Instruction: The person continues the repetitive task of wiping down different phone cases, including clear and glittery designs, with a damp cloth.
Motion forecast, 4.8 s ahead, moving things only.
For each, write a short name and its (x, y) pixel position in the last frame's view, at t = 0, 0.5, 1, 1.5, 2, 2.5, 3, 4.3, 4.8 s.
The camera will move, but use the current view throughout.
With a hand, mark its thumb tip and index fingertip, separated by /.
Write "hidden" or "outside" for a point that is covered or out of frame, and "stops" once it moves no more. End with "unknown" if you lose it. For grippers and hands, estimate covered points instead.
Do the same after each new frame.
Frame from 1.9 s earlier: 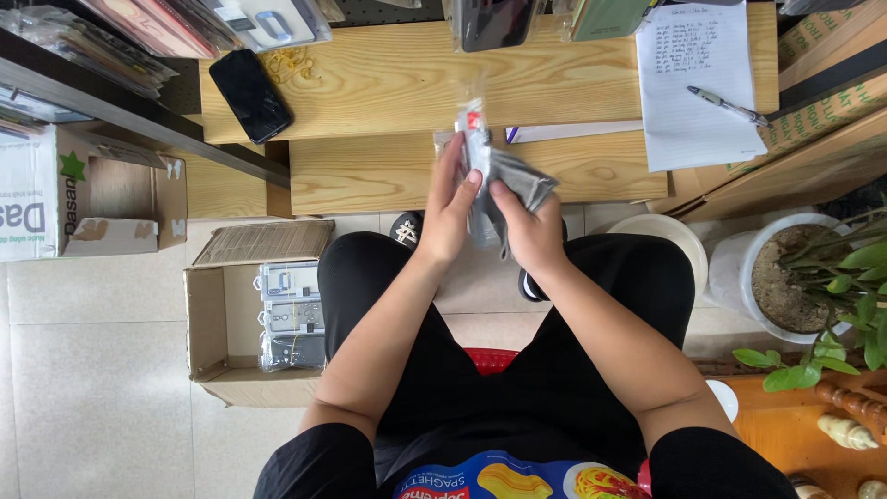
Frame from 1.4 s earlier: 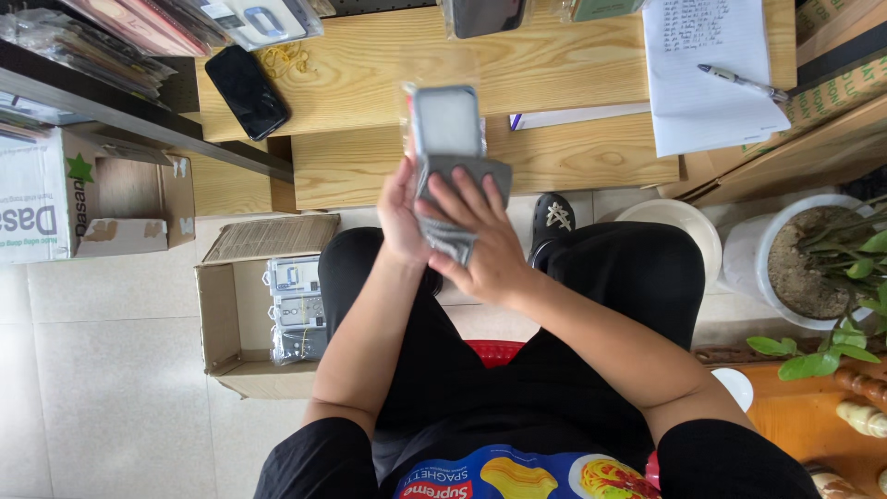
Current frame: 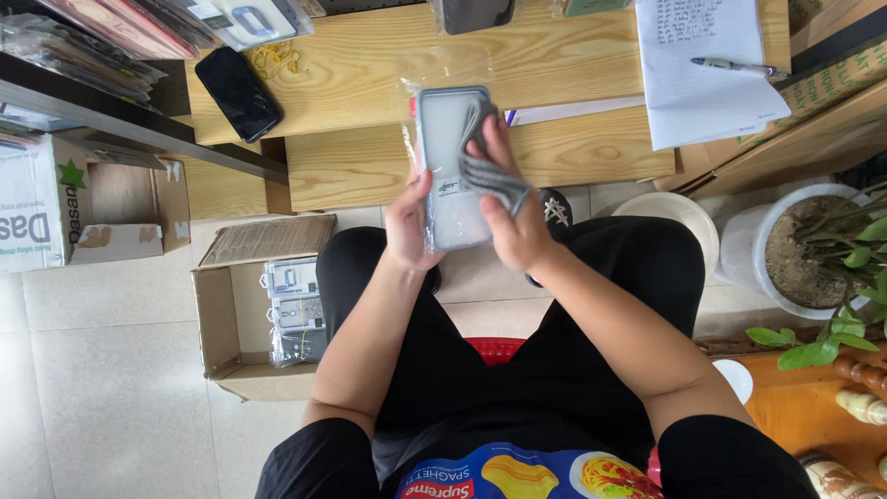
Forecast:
light blue phone case in clear plastic bag: (450, 169) (436, 157) (462, 136) (498, 210) (470, 226) (472, 197) (474, 253) (467, 229) (478, 224)
gray folded cloth: (488, 164) (534, 152) (460, 196) (515, 141) (496, 160) (507, 150) (482, 176) (497, 169) (500, 153)
left hand: (425, 169)/(433, 127) (411, 153)/(404, 112) (404, 161)/(465, 149) (505, 228)/(500, 170) (488, 200)/(501, 185) (482, 202)/(480, 156) (493, 212)/(505, 184) (477, 208)/(486, 145) (485, 214)/(490, 140)
right hand: (489, 201)/(475, 144) (527, 190)/(507, 135) (441, 236)/(428, 183) (521, 168)/(507, 117) (478, 198)/(471, 149) (502, 174)/(490, 137) (459, 239)/(446, 179) (483, 216)/(483, 159) (495, 170)/(496, 122)

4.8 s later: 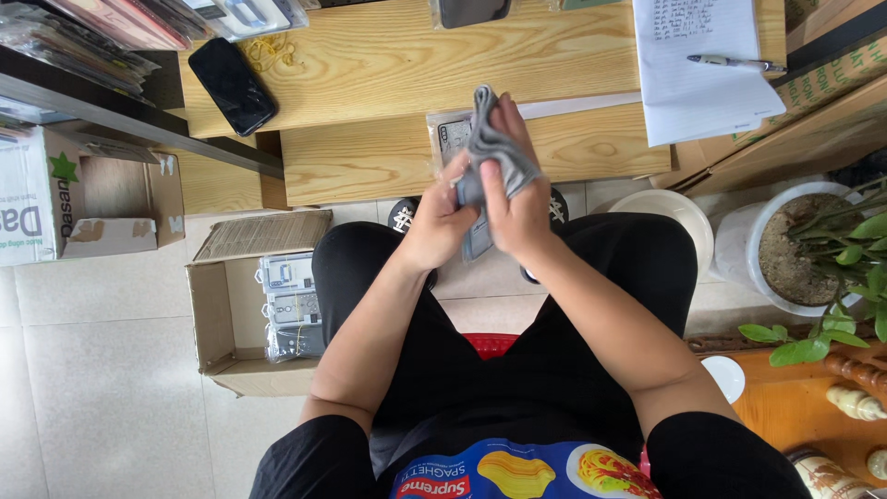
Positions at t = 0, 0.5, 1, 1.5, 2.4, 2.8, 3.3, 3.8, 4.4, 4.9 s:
light blue phone case in clear plastic bag: (474, 222) (479, 208) (470, 232) (474, 218) (489, 161) (489, 199) (422, 135) (463, 167) (414, 119) (460, 152)
gray folded cloth: (496, 150) (552, 129) (487, 158) (496, 148) (564, 118) (522, 112) (509, 187) (507, 142) (487, 177) (495, 134)
left hand: (481, 211)/(486, 136) (474, 211)/(480, 131) (481, 207)/(474, 140) (471, 203)/(458, 125) (472, 166)/(474, 75) (481, 203)/(496, 123) (394, 83)/(400, 93) (453, 109)/(451, 111) (367, 92)/(381, 82) (431, 113)/(453, 99)
right hand: (492, 167)/(493, 118) (556, 135)/(542, 136) (466, 202)/(448, 167) (493, 174)/(476, 145) (586, 134)/(575, 83) (522, 121)/(500, 84) (522, 210)/(492, 168) (502, 162)/(486, 124) (482, 207)/(464, 162) (496, 152)/(494, 100)

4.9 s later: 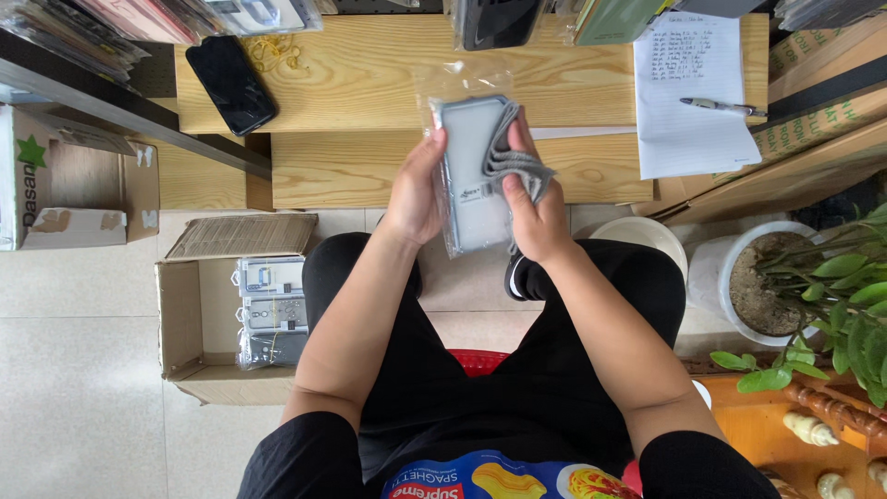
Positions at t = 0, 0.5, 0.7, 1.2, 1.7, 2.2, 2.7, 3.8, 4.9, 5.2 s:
light blue phone case in clear plastic bag: (471, 172) (471, 163) (444, 140) (489, 214) (443, 157) (453, 146) (507, 209) (510, 205) (492, 199) (487, 197)
gray folded cloth: (510, 159) (559, 150) (462, 213) (514, 149) (499, 210) (475, 207) (533, 155) (535, 186) (503, 182) (534, 154)
left hand: (447, 132)/(467, 120) (434, 122)/(480, 119) (400, 113)/(449, 104) (485, 168)/(522, 158) (427, 142)/(450, 115) (437, 156)/(439, 119) (502, 182)/(515, 141) (507, 187)/(494, 132) (492, 201)/(503, 175) (490, 201)/(498, 153)
right hand: (510, 177)/(512, 126) (560, 163)/(551, 118) (435, 265)/(424, 216) (506, 174)/(511, 121) (497, 237)/(483, 184) (470, 234)/(454, 184) (533, 186)/(522, 129) (550, 216)/(526, 153) (488, 241)/(465, 185) (532, 190)/(516, 139)

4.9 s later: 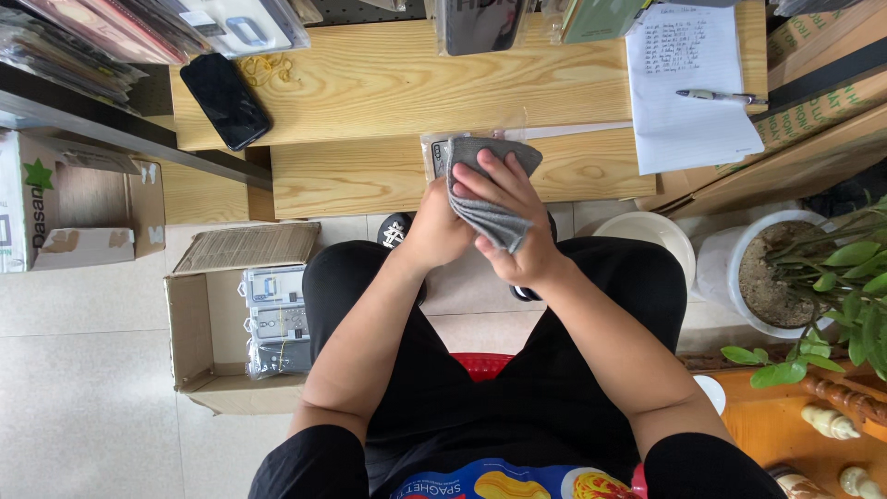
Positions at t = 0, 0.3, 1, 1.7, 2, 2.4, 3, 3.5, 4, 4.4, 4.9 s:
light blue phone case in clear plastic bag: (482, 205) (478, 203) (477, 227) (472, 223) (448, 188) (418, 150) (468, 235) (453, 166) (441, 136) (459, 147) (393, 123)
gray folded cloth: (491, 189) (520, 159) (503, 157) (508, 151) (516, 159) (438, 228) (475, 169) (547, 137) (537, 164) (554, 142) (486, 202)
left hand: (485, 206)/(493, 179) (481, 207)/(486, 158) (478, 218)/(475, 136) (474, 218)/(469, 131) (428, 155)/(425, 113) (355, 113)/(379, 88) (439, 146)/(495, 146) (437, 171)/(439, 135) (458, 161)/(452, 137) (476, 177)/(467, 154) (415, 153)/(407, 138)
right hand: (477, 248)/(452, 193) (519, 195)/(501, 145) (501, 193)/(486, 145) (502, 173)/(496, 132) (537, 156)/(524, 149) (415, 276)/(402, 234) (457, 203)/(456, 149) (571, 133)/(565, 134) (531, 185)/(521, 139) (550, 166)/(559, 111) (493, 209)/(479, 171)

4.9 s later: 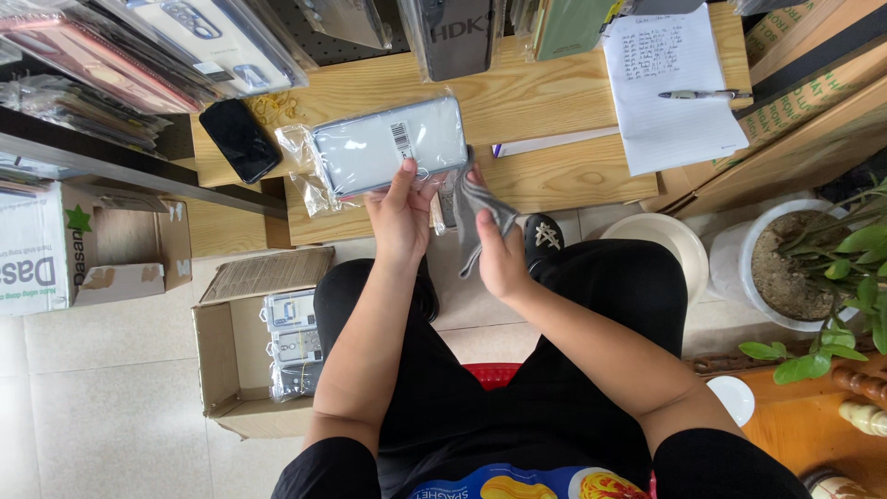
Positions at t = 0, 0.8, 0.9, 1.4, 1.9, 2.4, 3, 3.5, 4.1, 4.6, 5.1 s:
light blue phone case in clear plastic bag: (389, 146) (476, 180) (483, 183) (451, 175) (459, 202) (432, 164) (449, 207) (440, 178) (450, 182) (446, 158) (439, 152)
gray folded cloth: (478, 211) (521, 166) (527, 169) (515, 165) (517, 172) (444, 215) (518, 164) (459, 239) (518, 168) (525, 177) (515, 185)
left hand: (411, 172)/(403, 158) (491, 209)/(488, 207) (494, 216)/(485, 224) (427, 162)/(452, 162) (427, 171)/(457, 174) (395, 155)/(451, 149) (439, 166)/(468, 164) (430, 165)/(424, 139) (440, 180)/(434, 153) (433, 178)/(421, 157) (426, 172)/(416, 155)
right hand: (484, 216)/(470, 183) (524, 182)/(505, 139) (532, 177)/(510, 134) (529, 168)/(512, 152) (540, 160)/(548, 164) (422, 263)/(407, 217) (537, 142)/(520, 130) (455, 254)/(432, 208) (541, 142)/(537, 121) (540, 197)/(525, 139) (516, 200)/(504, 150)

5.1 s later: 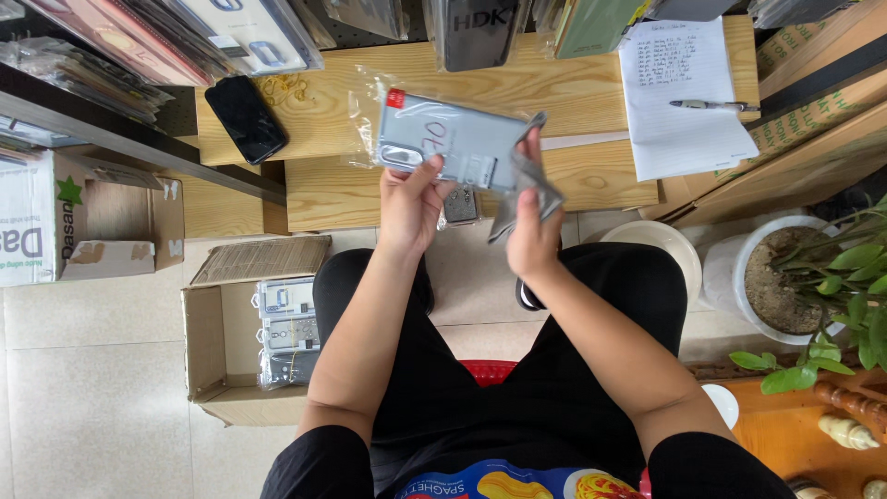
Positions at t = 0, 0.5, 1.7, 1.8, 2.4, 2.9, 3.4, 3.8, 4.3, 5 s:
light blue phone case in clear plastic bag: (452, 143) (417, 143) (492, 267) (485, 263) (480, 234) (478, 213) (484, 211) (489, 210) (470, 237) (467, 206)
gray folded cloth: (529, 180) (495, 204) (498, 189) (490, 191) (504, 176) (538, 161) (498, 178) (525, 158) (489, 188) (533, 164)
left hand: (438, 163)/(428, 145) (391, 153)/(408, 132) (501, 230)/(518, 211) (495, 221)/(514, 196) (482, 218)/(498, 193) (478, 206)/(493, 167) (492, 220)/(509, 212) (487, 222)/(509, 178) (492, 190)/(495, 162) (459, 183)/(461, 136)
right hand: (530, 196)/(520, 145) (517, 177)/(524, 167) (479, 244)/(457, 187) (472, 243)/(448, 192) (497, 218)/(472, 183) (538, 182)/(524, 145) (476, 211)/(464, 167) (526, 166)/(507, 151) (483, 226)/(467, 187) (567, 136)/(571, 158)

